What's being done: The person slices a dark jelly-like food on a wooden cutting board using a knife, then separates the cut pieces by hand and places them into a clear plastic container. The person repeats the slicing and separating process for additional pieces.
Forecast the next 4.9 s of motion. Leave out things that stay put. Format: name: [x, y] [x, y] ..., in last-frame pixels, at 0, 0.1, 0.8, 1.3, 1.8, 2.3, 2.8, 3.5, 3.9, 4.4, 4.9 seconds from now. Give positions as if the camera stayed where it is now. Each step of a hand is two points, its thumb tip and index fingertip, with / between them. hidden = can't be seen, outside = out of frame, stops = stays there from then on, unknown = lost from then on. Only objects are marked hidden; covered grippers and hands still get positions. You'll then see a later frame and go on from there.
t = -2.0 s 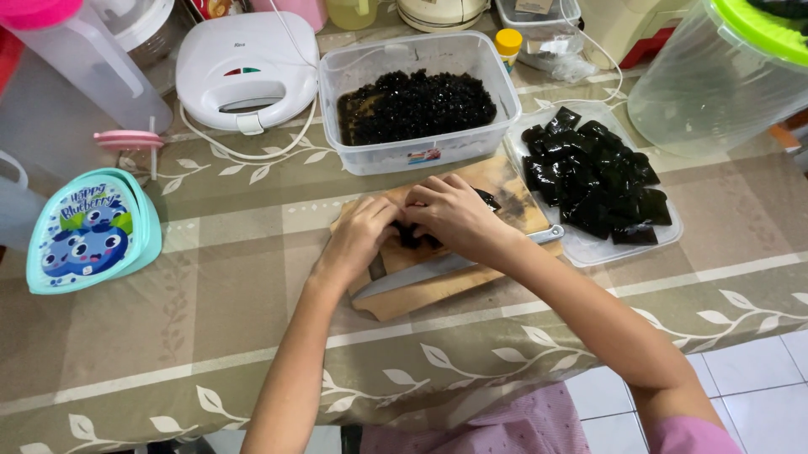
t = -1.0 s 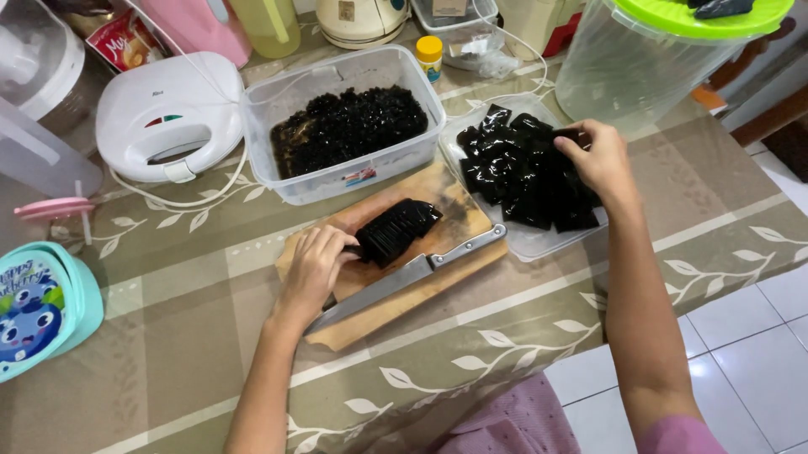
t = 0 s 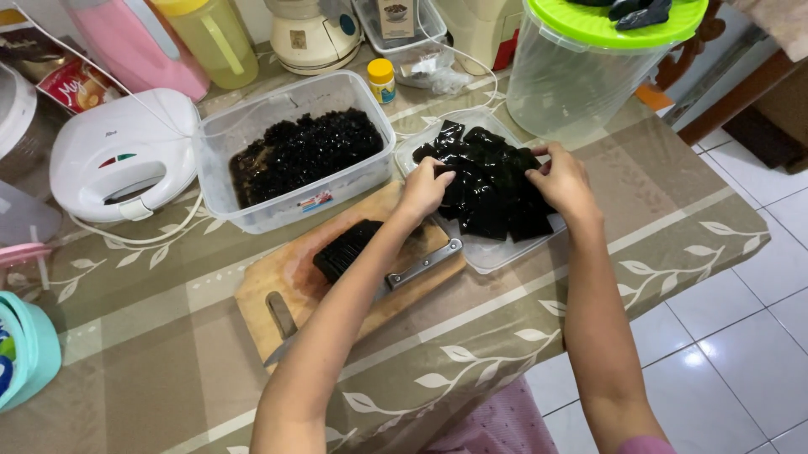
sliced black jelly block: [347, 250] [347, 250] [347, 250] [347, 250] [347, 250] [334, 275] [334, 280] [329, 287] [325, 285] [351, 262] [350, 260]
left hand: [453, 175]/[443, 168] [455, 170]/[445, 162] [455, 176]/[435, 163] [319, 250]/[312, 237] [351, 309]/[321, 252] [338, 296]/[306, 253] [318, 272]/[296, 256] [309, 276]/[291, 251] [306, 275]/[283, 249] [306, 282]/[288, 253] [311, 292]/[292, 254]
right hand: [529, 174]/[533, 155] [528, 175]/[534, 155] [536, 164]/[540, 155] [559, 154]/[551, 148] [400, 238]/[392, 211] [349, 299]/[316, 259] [348, 295]/[319, 268] [328, 318]/[330, 276] [330, 308]/[323, 276] [325, 313]/[302, 265] [326, 298]/[315, 278]

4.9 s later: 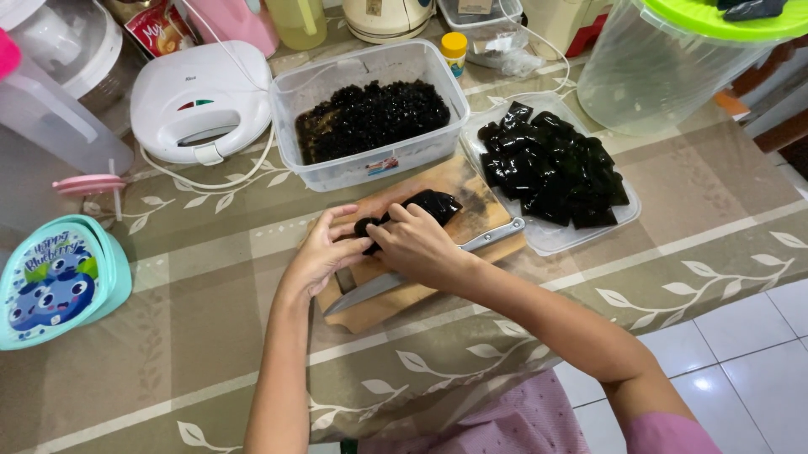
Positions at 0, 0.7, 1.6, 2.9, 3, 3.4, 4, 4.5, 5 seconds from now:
sliced black jelly block: [410, 219] [399, 230] [414, 218] [414, 218] [414, 218] [414, 218] [393, 219] [379, 226] [383, 226]
black jelly slice: hidden [379, 213] [402, 189] [590, 148] [589, 149] [587, 146] hidden hidden hidden
black jelly slice: [367, 228] [370, 234] [382, 222] [536, 144] [538, 144] hidden hidden hidden hidden
left hand: [371, 244]/[353, 207] [374, 246]/[354, 210] [379, 221]/[381, 210] [534, 152]/[537, 143] [532, 153]/[536, 141] [472, 156]/[470, 142] [385, 248]/[364, 216] [380, 252]/[360, 220] [369, 257]/[367, 242]
right hand: [382, 253]/[375, 232] [380, 214]/[385, 209] [405, 182]/[398, 188] [581, 158]/[583, 148] [579, 162]/[581, 145] [579, 153]/[581, 137] [408, 237]/[399, 202] [391, 251]/[371, 212] [380, 246]/[367, 215]

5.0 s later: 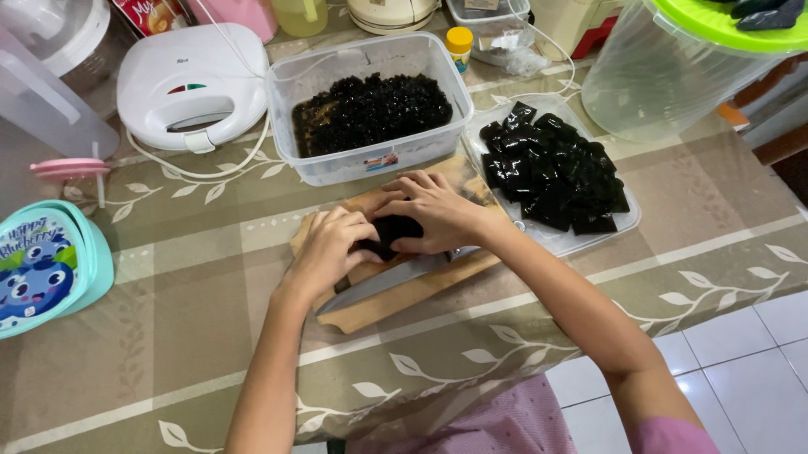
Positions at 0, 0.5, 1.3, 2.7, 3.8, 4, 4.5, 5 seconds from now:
sliced black jelly block: [395, 231] [397, 234] [431, 211] [431, 211] [417, 205] stops
black jelly slice: hidden hidden [519, 136] [579, 148] hidden hidden hidden hidden
black jelly slice: hidden [352, 232] [395, 192] [507, 115] [492, 111] stops
left hand: [378, 261]/[377, 246] [365, 244]/[361, 230] [415, 192]/[410, 178] [508, 118]/[501, 117] [406, 222]/[394, 190] [405, 226]/[388, 193] [394, 234]/[393, 217] [390, 219]/[388, 212]
right hand: [390, 251]/[377, 218] [383, 240]/[386, 219] [525, 141]/[527, 138] [576, 149]/[577, 144] [422, 211]/[425, 197] [417, 213]/[419, 196] [411, 220]/[411, 192] [405, 206]/[417, 198]

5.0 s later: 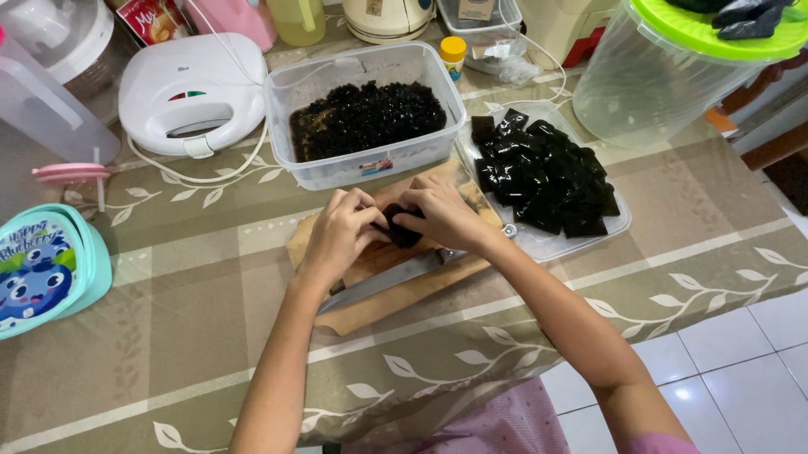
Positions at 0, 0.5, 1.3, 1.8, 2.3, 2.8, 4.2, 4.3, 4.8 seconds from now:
sliced black jelly block: [404, 226] [428, 212] [428, 212] [428, 212] [428, 212] [408, 215] [437, 212] stops
black jelly slice: hidden [465, 171] [541, 136] [540, 134] hidden hidden hidden hidden hidden
black jelly slice: [383, 230] [393, 221] [515, 126] [517, 126] hidden hidden hidden hidden hidden
black jelly slice: hidden hidden hidden hidden hidden hidden [444, 195] [463, 183] [552, 130]
black jelly slice: hidden hidden hidden hidden hidden hidden [415, 208] [432, 202] [524, 116]
left hand: [382, 236]/[379, 229] [393, 221]/[397, 219] [522, 131]/[514, 124] [522, 137]/[511, 122] [394, 197]/[389, 189] [399, 214]/[393, 205] [413, 220]/[402, 194] [427, 212]/[414, 184] [531, 124]/[518, 109]
right hand: [397, 223]/[409, 215] [468, 170]/[469, 177] [541, 135]/[542, 123] [550, 132]/[541, 129] [540, 129]/[533, 120] [416, 214]/[421, 206] [449, 194]/[447, 199] [466, 182]/[461, 189] [552, 126]/[555, 130]

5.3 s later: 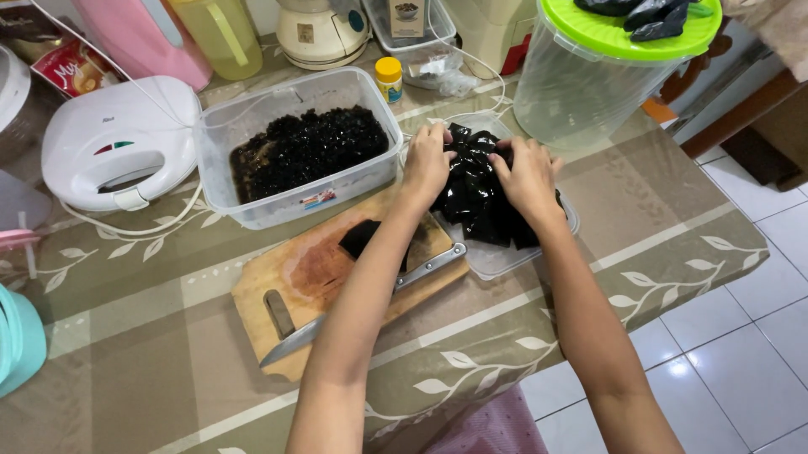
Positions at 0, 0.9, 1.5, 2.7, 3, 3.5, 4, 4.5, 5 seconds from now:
sliced black jelly block: [366, 241] [361, 241] [362, 243] [359, 231] [359, 231] [359, 231] [359, 231] [346, 228] [342, 228]
black jelly slice: hidden hidden [385, 234] [518, 184] [517, 182] [519, 167] hidden hidden hidden
black jelly slice: hidden hidden [348, 236] [476, 194] [477, 197] hidden hidden hidden hidden
left hand: [454, 155]/[446, 142] [355, 250]/[343, 223] [356, 256]/[339, 224] [482, 205]/[481, 196] [477, 209]/[472, 187] [459, 195]/[446, 176] [356, 238]/[342, 212] [356, 243]/[342, 214] [344, 240]/[335, 222]
right hand: [493, 157]/[502, 147] [380, 260]/[386, 224] [383, 242]/[391, 230] [508, 193]/[510, 178] [508, 191]/[509, 175] [510, 172]/[513, 162] [402, 212]/[397, 197] [363, 229]/[364, 216] [353, 232]/[365, 213]

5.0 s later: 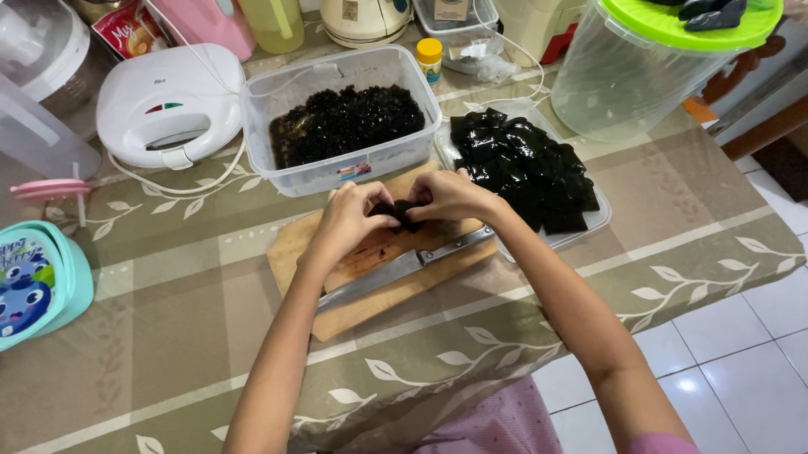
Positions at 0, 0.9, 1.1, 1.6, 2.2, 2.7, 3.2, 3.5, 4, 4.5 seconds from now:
sliced black jelly block: [403, 214] [425, 211] [425, 211] [425, 211] [425, 211] [425, 211] [412, 217] [408, 220] [403, 221] [409, 219]
black jelly slice: hidden [413, 195] [463, 164] [553, 166] [559, 166] hidden hidden hidden hidden hidden
black jelly slice: hidden [369, 199] [396, 188] [498, 155] [506, 140] hidden hidden hidden hidden hidden
left hand: [397, 227]/[390, 209] [375, 197]/[366, 188] [404, 186]/[396, 177] [508, 163]/[504, 153] [514, 150]/[508, 129] [424, 205]/[421, 192] [370, 235]/[368, 218] [388, 267]/[384, 250] [386, 262]/[378, 255] [375, 249]/[372, 241]
right hand: [405, 220]/[415, 202] [412, 206]/[418, 197] [462, 170]/[467, 162] [538, 172]/[546, 168] [547, 175]/[556, 159] [475, 185]/[471, 169] [428, 218]/[418, 206] [425, 225]/[416, 210] [424, 217]/[409, 206] [425, 205]/[429, 200]

